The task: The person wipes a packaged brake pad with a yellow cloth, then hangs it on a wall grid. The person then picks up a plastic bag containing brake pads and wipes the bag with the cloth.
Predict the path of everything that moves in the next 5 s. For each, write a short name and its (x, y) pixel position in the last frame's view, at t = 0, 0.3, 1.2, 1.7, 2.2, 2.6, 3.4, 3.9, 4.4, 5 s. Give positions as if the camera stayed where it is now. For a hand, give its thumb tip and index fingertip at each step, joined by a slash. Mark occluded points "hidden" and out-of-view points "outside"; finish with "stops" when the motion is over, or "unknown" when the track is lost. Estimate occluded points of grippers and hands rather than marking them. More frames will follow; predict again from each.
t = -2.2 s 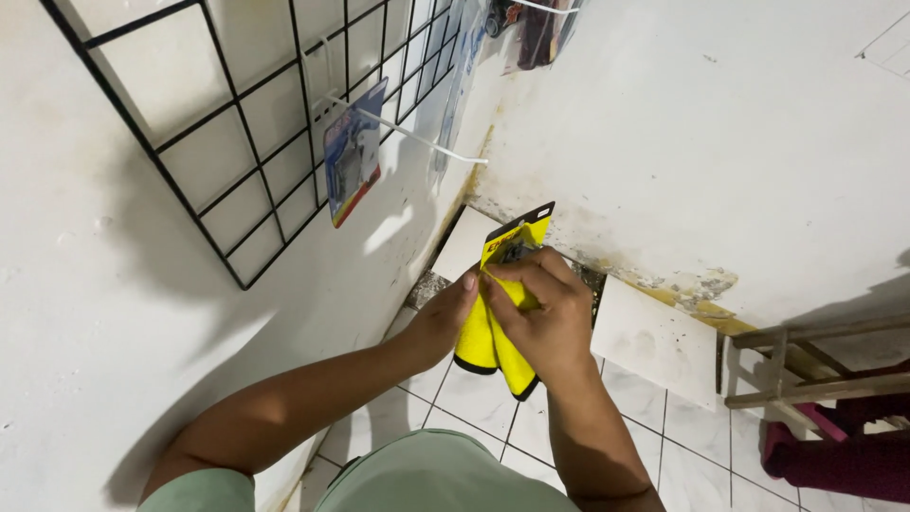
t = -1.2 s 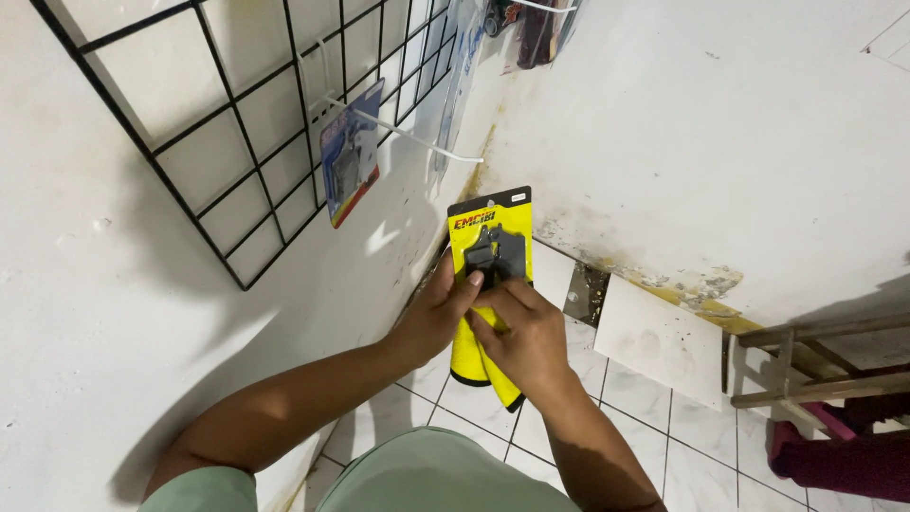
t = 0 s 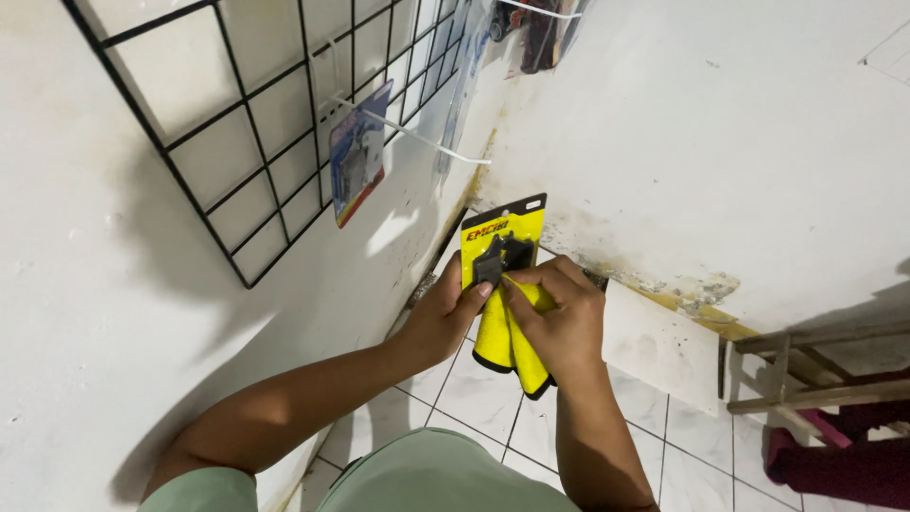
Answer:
yellow brake pad package: (502, 252) (493, 249) (486, 248) (490, 249) (503, 260) (510, 272) (507, 275) (512, 288) (505, 289) (499, 290)
yellow cloth with black trim: (508, 341) (496, 354) (513, 342) (497, 351) (529, 346) (541, 332) (556, 296) (566, 284) (546, 297) (528, 307)
left hand: (477, 287)/(488, 257) (476, 283)/(483, 250) (466, 279)/(467, 237) (472, 282)/(476, 238) (477, 283)/(469, 224) (480, 289)/(472, 227) (479, 296)/(468, 234) (492, 313)/(492, 250) (490, 314)/(493, 251) (496, 319)/(500, 252)
right hand: (507, 284)/(513, 281) (496, 301)/(498, 295) (513, 294)/(514, 288) (495, 308)/(497, 301) (532, 298)/(538, 290) (546, 286)/(549, 274) (554, 267)/(548, 253) (568, 250)/(561, 246) (539, 265)/(531, 259) (515, 290)/(499, 282)

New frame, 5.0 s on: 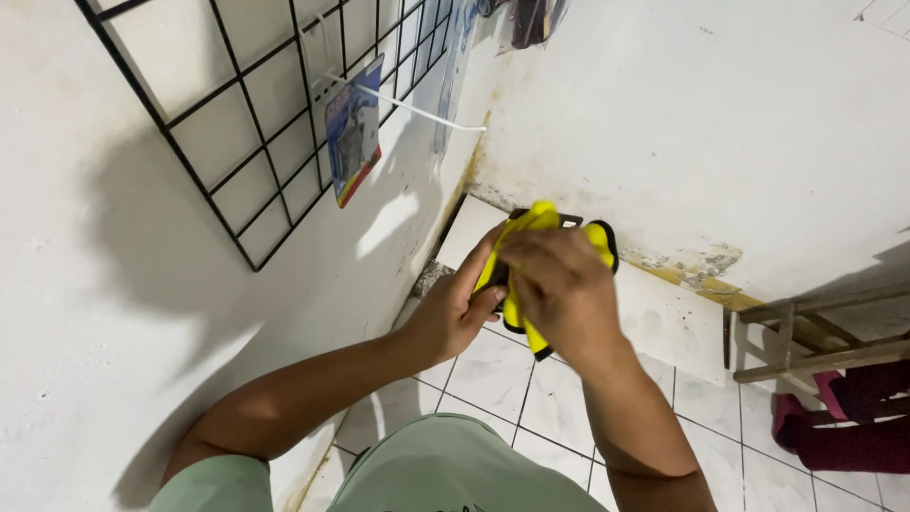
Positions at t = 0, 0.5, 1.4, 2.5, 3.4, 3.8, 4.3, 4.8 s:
yellow brake pad package: (500, 262) (503, 244) (529, 234) (507, 256) (506, 242) (508, 240) stops
yellow cloth with black trim: (530, 274) (534, 251) (537, 257) (532, 280) (529, 287) (534, 283) (528, 296) (530, 297)
left hand: (499, 290)/(499, 224) (493, 290)/(496, 223) (487, 306)/(487, 219) (498, 304)/(492, 221) (492, 292)/(479, 210) (494, 290)/(482, 211) (487, 286)/(465, 204) (488, 282)/(464, 198)
right hand: (516, 259)/(500, 251) (515, 262)/(495, 263) (491, 296)/(486, 305) (539, 252)/(529, 247) (534, 263)/(518, 252) (537, 256)/(519, 247) (528, 280)/(511, 269) (525, 280)/(510, 276)

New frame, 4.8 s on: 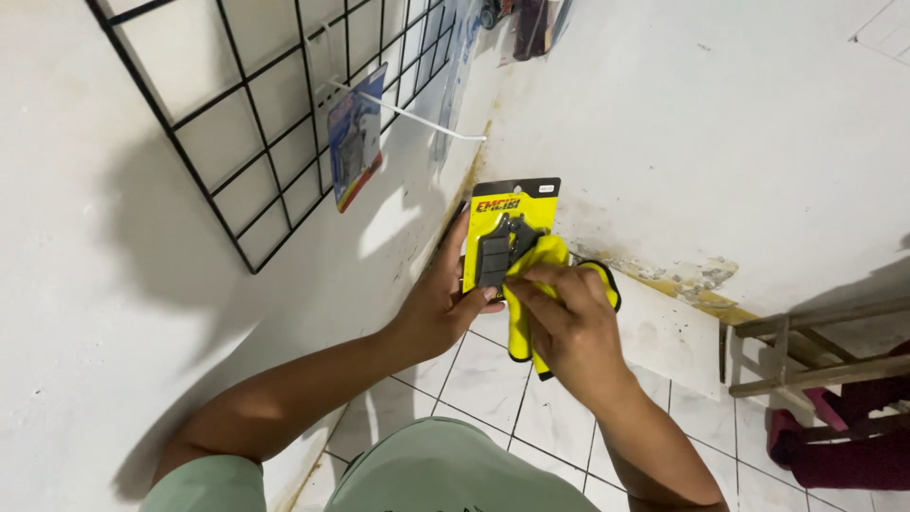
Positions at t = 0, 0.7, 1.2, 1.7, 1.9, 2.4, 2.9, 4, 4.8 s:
yellow brake pad package: (508, 242) (508, 243) (504, 236) (504, 223) (505, 230) (512, 235) (518, 226) (505, 225) (473, 251)
yellow cloth with black trim: (529, 306) (534, 288) (530, 281) (519, 297) (523, 293) (524, 287) (521, 257) (523, 292) (505, 319)
left hand: (488, 290)/(466, 206) (493, 296)/(476, 212) (490, 290)/(472, 208) (487, 277)/(462, 193) (487, 281)/(466, 196) (490, 295)/(474, 211) (478, 307)/(478, 214) (483, 288)/(464, 195) (449, 302)/(435, 224)
right hand: (525, 289)/(510, 284) (535, 262)/(516, 255) (531, 255)/(513, 250) (519, 281)/(505, 273) (523, 273)/(510, 268) (513, 282)/(500, 277) (493, 297)/(480, 277) (517, 286)/(506, 278) (517, 286)/(516, 269)

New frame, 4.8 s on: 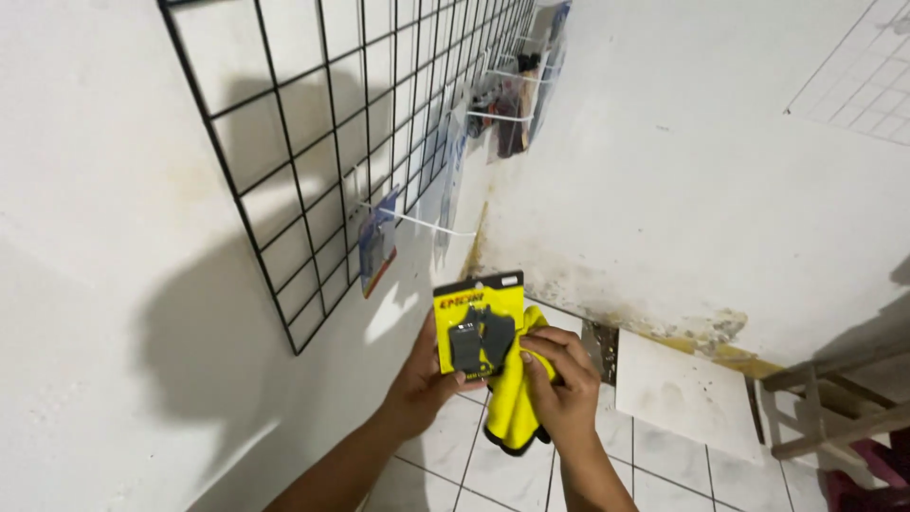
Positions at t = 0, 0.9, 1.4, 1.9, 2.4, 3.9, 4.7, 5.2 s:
yellow brake pad package: (481, 329) (500, 341) (535, 229) (563, 153) (589, 71) outside outside outside
yellow cloth with black trim: (518, 391) (512, 411) (553, 301) (566, 236) (581, 159) outside outside outside
left hand: (464, 379)/(445, 307) (472, 395)/(456, 324) (507, 281)/(492, 227) (512, 200)/(513, 148) (544, 128)/(552, 66) outside outside outside
right hand: (524, 358)/(522, 342) (532, 380)/(528, 377) (560, 262)/(551, 261) (575, 195)/(566, 191) (583, 118)/(577, 120) outside outside outside

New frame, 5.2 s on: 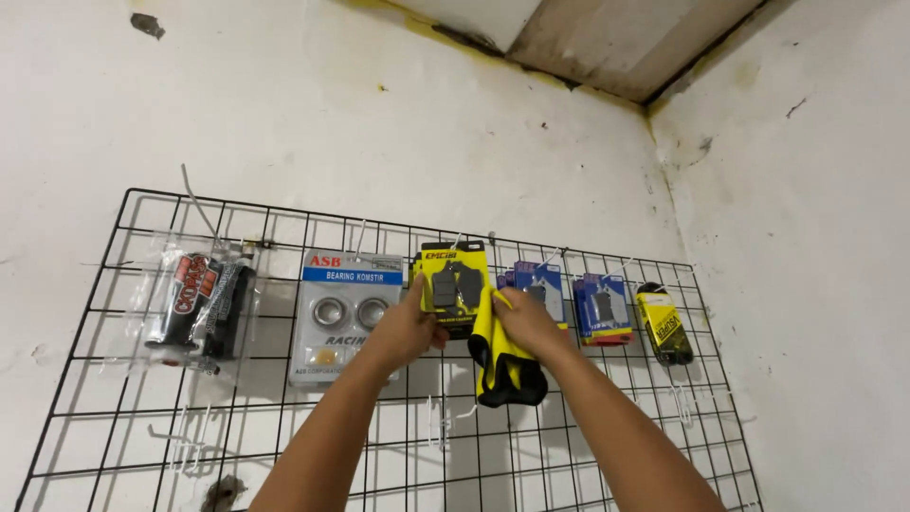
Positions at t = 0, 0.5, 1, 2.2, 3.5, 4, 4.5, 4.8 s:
yellow brake pad package: (455, 282) (460, 275) (456, 293) (438, 275) hidden hidden hidden hidden
yellow cloth with black trim: (500, 353) (504, 346) (499, 362) (575, 340) hidden outside outside outside
left hand: (437, 318)/(428, 279) (438, 307)/(430, 269) (434, 322)/(423, 275) (374, 328)/(378, 285) unknown
right hand: (492, 305)/(489, 314) (493, 298)/(490, 307) (493, 314)/(490, 309) (551, 302)/(552, 307) unknown

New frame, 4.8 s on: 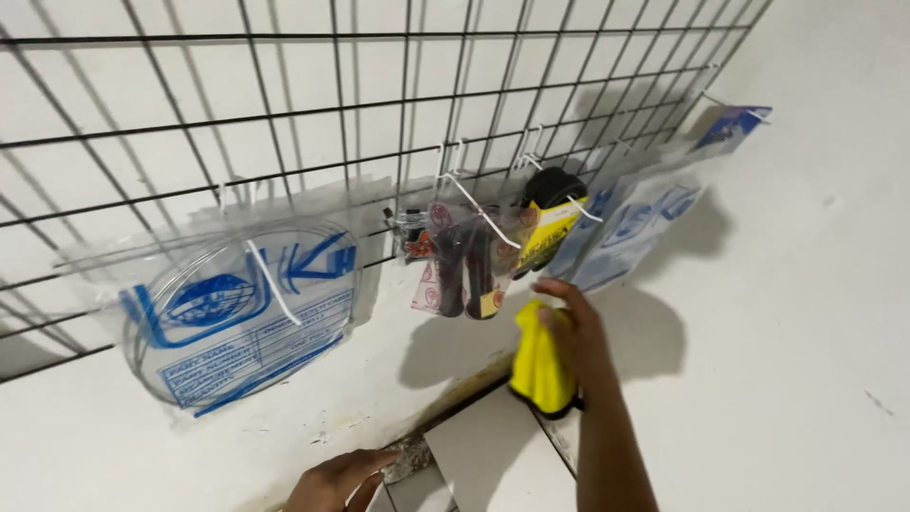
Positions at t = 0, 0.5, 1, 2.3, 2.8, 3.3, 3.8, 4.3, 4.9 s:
yellow cloth with black trim: (542, 361) (524, 333) (574, 390) outside outside outside outside outside outside
clear red-printed bag of dark parts: (464, 263) (480, 250) (522, 298) (233, 470) outside outside outside outside outside
left hand: (377, 485)/(396, 459) (362, 488)/(378, 463) (366, 481)/(380, 464) (200, 491)/(242, 445) outside/(193, 511) outside outside outside outside
right hand: (544, 319)/(537, 288) (521, 284)/(513, 277) (574, 325)/(558, 324) outside outside outside outside outside outside

